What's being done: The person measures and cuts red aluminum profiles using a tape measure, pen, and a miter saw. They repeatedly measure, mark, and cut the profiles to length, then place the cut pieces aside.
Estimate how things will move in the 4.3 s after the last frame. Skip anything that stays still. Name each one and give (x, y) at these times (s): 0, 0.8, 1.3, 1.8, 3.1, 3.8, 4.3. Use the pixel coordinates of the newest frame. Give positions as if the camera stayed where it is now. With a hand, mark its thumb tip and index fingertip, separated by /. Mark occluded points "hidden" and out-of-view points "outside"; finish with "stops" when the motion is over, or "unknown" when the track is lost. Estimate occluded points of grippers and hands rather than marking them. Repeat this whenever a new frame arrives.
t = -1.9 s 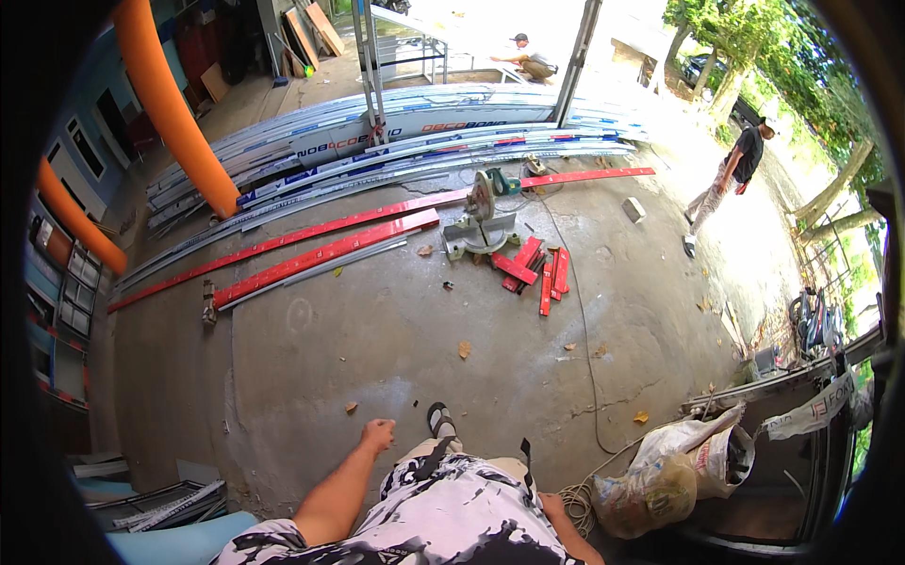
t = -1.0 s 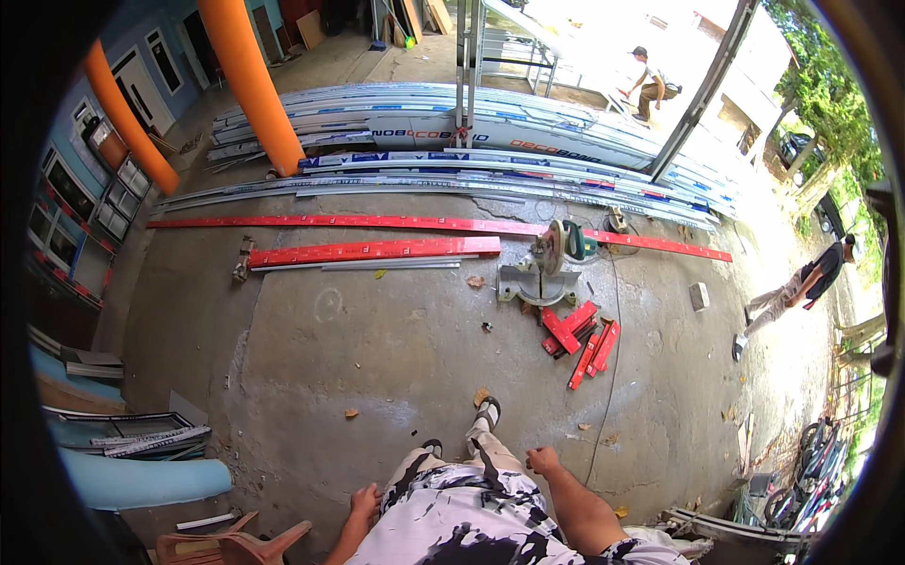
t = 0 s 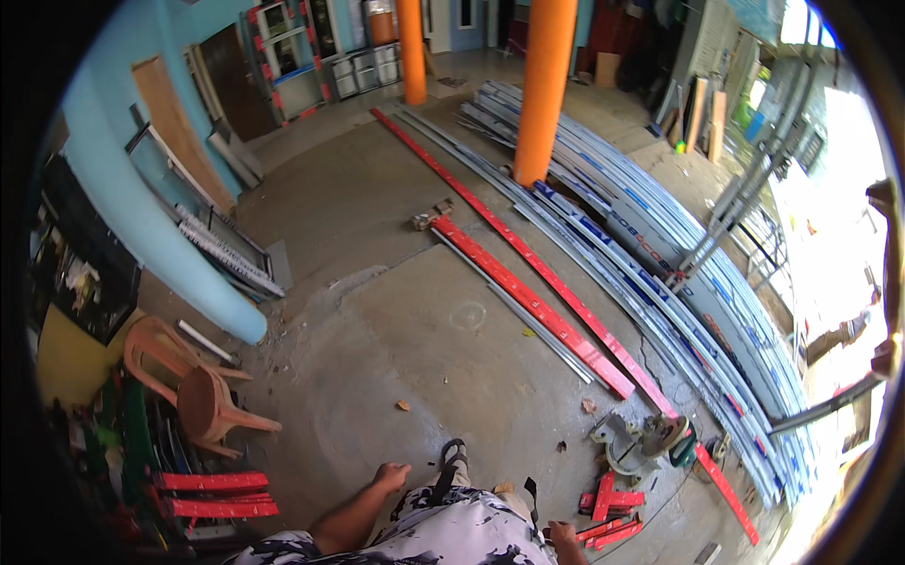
left hand: (409, 464)/(405, 475) outside outside outside (148, 474)/(146, 475) (149, 466)/(147, 469) (159, 470)/(155, 472)
right hand: (548, 520)/(546, 523) (582, 419)/(581, 422) (512, 468)/(510, 469) (464, 451)/(467, 452) (329, 456)/(338, 459) (276, 482)/(291, 485) (257, 493)/(268, 495)

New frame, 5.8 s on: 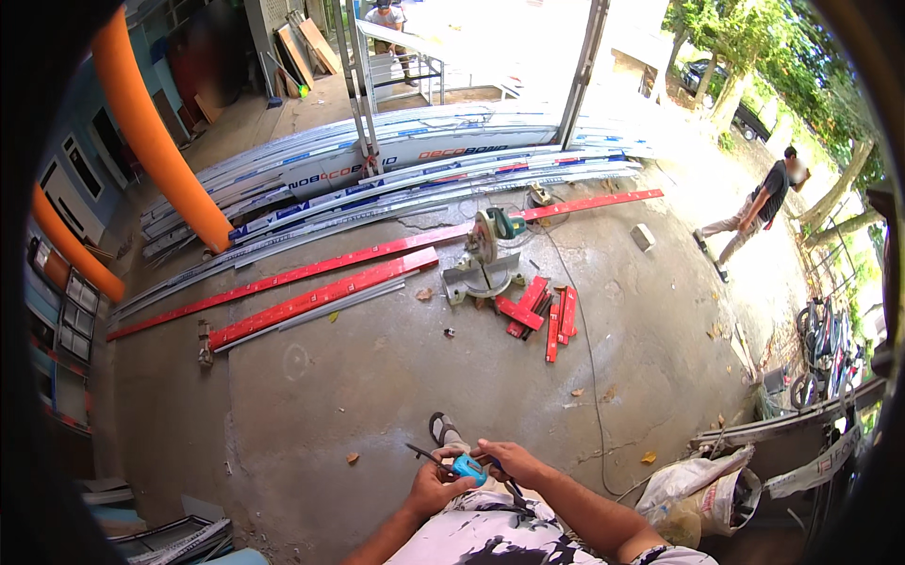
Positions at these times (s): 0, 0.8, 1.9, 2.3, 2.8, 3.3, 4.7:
long red aluminum profile: (382, 251) (382, 251) (440, 241) (429, 223) (426, 225) (428, 246) (391, 306)
blue and pink tape measure: (468, 470) (551, 346) hidden hidden (592, 278) (586, 237) hidden
left hand: (471, 480)/(463, 457) (436, 307)/(426, 303) (434, 242)/(433, 229) (431, 227)/(429, 210) (430, 229)/(429, 210) (430, 245)/(430, 224) (424, 308)/(427, 293)
right hand: (482, 442)/(473, 454) (556, 315)/(550, 325) (535, 374)/(541, 386) (553, 357)/(557, 367) (588, 272)/(594, 270) (585, 233)/(590, 224) (535, 275)/(536, 274)

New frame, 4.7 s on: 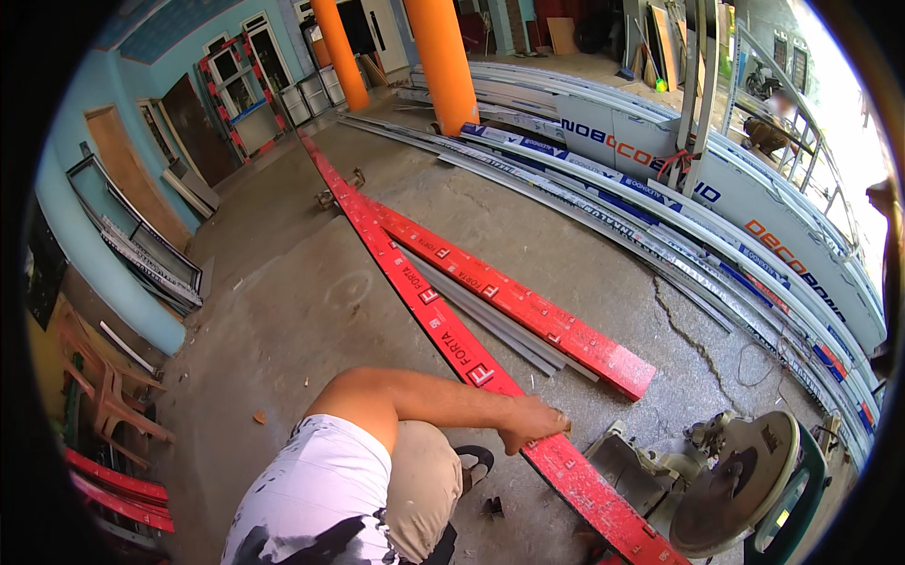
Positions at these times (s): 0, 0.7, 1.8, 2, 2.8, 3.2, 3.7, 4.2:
long red aluminum profile: (488, 379) (495, 420) (533, 419) (516, 410) (545, 433) stops
blue and pink tape measure: hidden hidden outside outside (581, 518) (561, 434) (595, 468) (553, 446)
left hand: (511, 445)/(548, 431) (410, 339)/(426, 323) (462, 348)/(476, 332) (449, 329)/(454, 322) (580, 516)/(588, 510) (513, 398)/(506, 393) (586, 467)/(578, 461) (535, 441)/(525, 434)
right hand: outside outside outside outside (599, 534)/(590, 532) unknown

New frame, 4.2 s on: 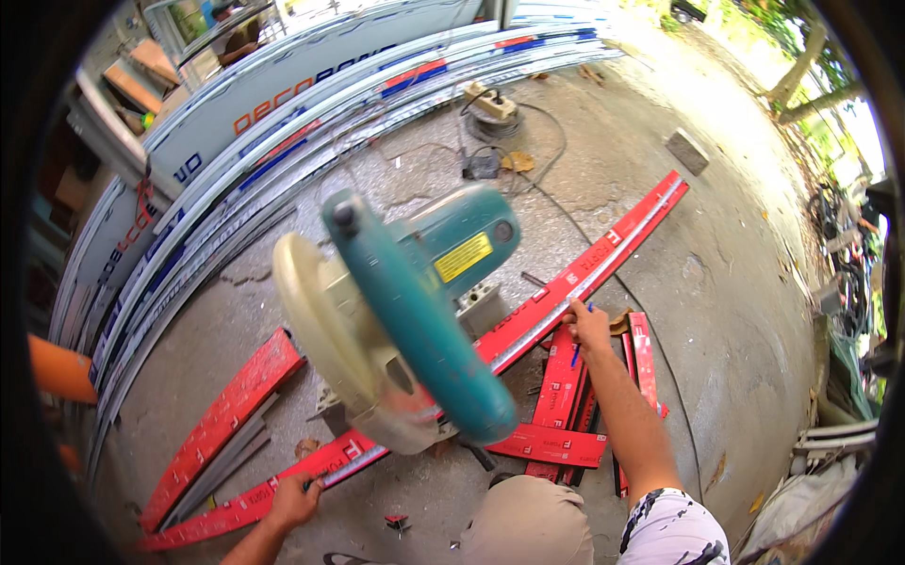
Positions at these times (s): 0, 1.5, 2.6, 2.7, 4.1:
blue and pink tape measure: (311, 484) (257, 497) (260, 492) stops
blue pen: (583, 336) (422, 425) (426, 390) (424, 390) (405, 393)
left hand: (319, 483)/(315, 486) (268, 495)/(261, 501) (274, 488)/(266, 491) stops
right hand: (573, 299)/(569, 311) (414, 421)/(399, 410) (405, 407)/(401, 402) (401, 408)/(397, 403) (384, 408)/(388, 405)

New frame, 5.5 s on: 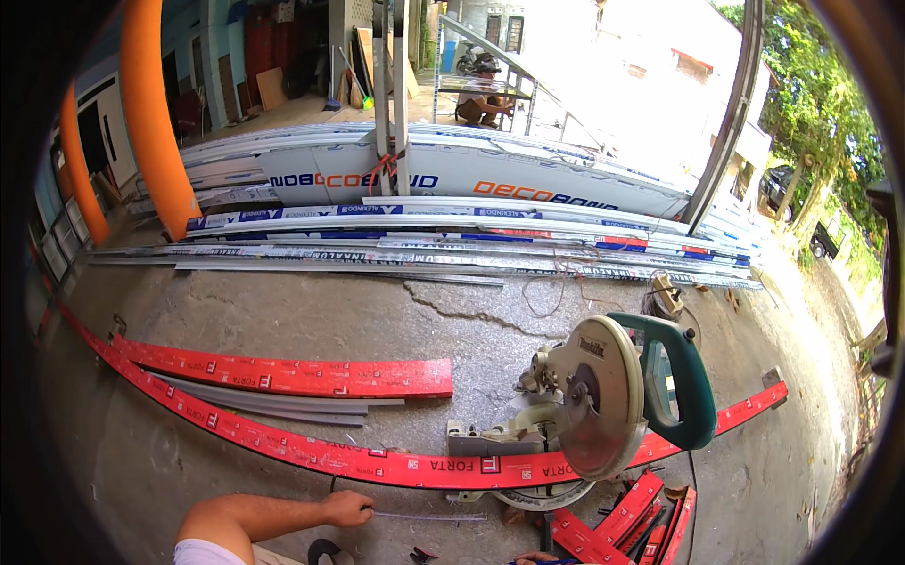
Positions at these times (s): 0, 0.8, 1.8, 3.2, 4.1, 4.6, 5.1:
long red aluminum profile: (375, 466) (373, 458) (408, 456) (393, 455) (389, 456) (378, 451) (380, 451)
blue and pink tape measure: (363, 510) (351, 525) stops
blue pen: (554, 561) (741, 365) (720, 342) (664, 506) (656, 516) (644, 521) (643, 522)
teal and beige miter saw: (608, 398) (609, 400) (609, 399) (593, 440) (585, 433) stops
left hand: (374, 515)/(372, 508) (395, 491)/(390, 445) (460, 483)/(450, 421) (458, 483)/(443, 448) stops
right hand: (523, 537)/(521, 530) (715, 341)/(697, 344) (691, 323)/(673, 348) (664, 473)/(641, 476) (661, 485)/(641, 480) (645, 493)/(629, 485) (640, 493)/(630, 483)

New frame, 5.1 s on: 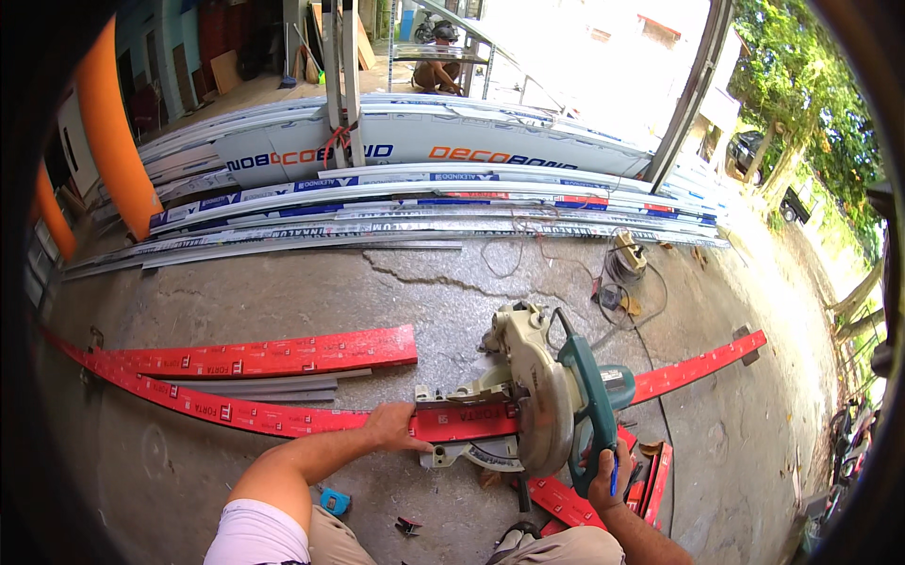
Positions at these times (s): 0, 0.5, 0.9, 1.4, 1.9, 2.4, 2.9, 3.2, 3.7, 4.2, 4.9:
long red aluminum profile: (353, 424) (348, 427) (353, 428) (260, 447) (241, 493) (257, 498) stops
shorter red aluminum profile piece: hidden hidden hidden (651, 386) (653, 383) (642, 390) (551, 429) (514, 428) (487, 429) stops
blue and pink tape measure: (332, 501) (332, 501) (332, 501) (332, 501) (332, 501) (332, 501) (332, 501) (332, 501) (357, 493) (433, 484) (532, 428)
blue pen: (614, 480) (614, 475) (623, 460) (687, 407) (623, 412) (617, 413) (513, 483) (523, 509) (481, 519) (455, 485) (547, 435)
teal and beige miter saw: (549, 395) (547, 397) (549, 397) (567, 359) stops
left hand: (432, 448)/(412, 418) (433, 448)/(418, 415) (426, 449)/(409, 407) (386, 484)/(369, 451) (391, 540)/(380, 528) (436, 482)/(436, 460) (377, 469)/(380, 429) (307, 453)/(300, 420) (371, 503)/(353, 485) (419, 481)/(421, 487) (253, 417)/(257, 418)
right hand: (607, 452)/(598, 441) (605, 449)/(599, 442) (610, 433)/(605, 430) (676, 370)/(663, 362) (617, 403)/(612, 409) (602, 407)/(600, 416) (496, 474)/(491, 476) (504, 497)/(503, 493) (459, 509)/(461, 498) (424, 482)/(423, 475) (534, 432)/(537, 417)

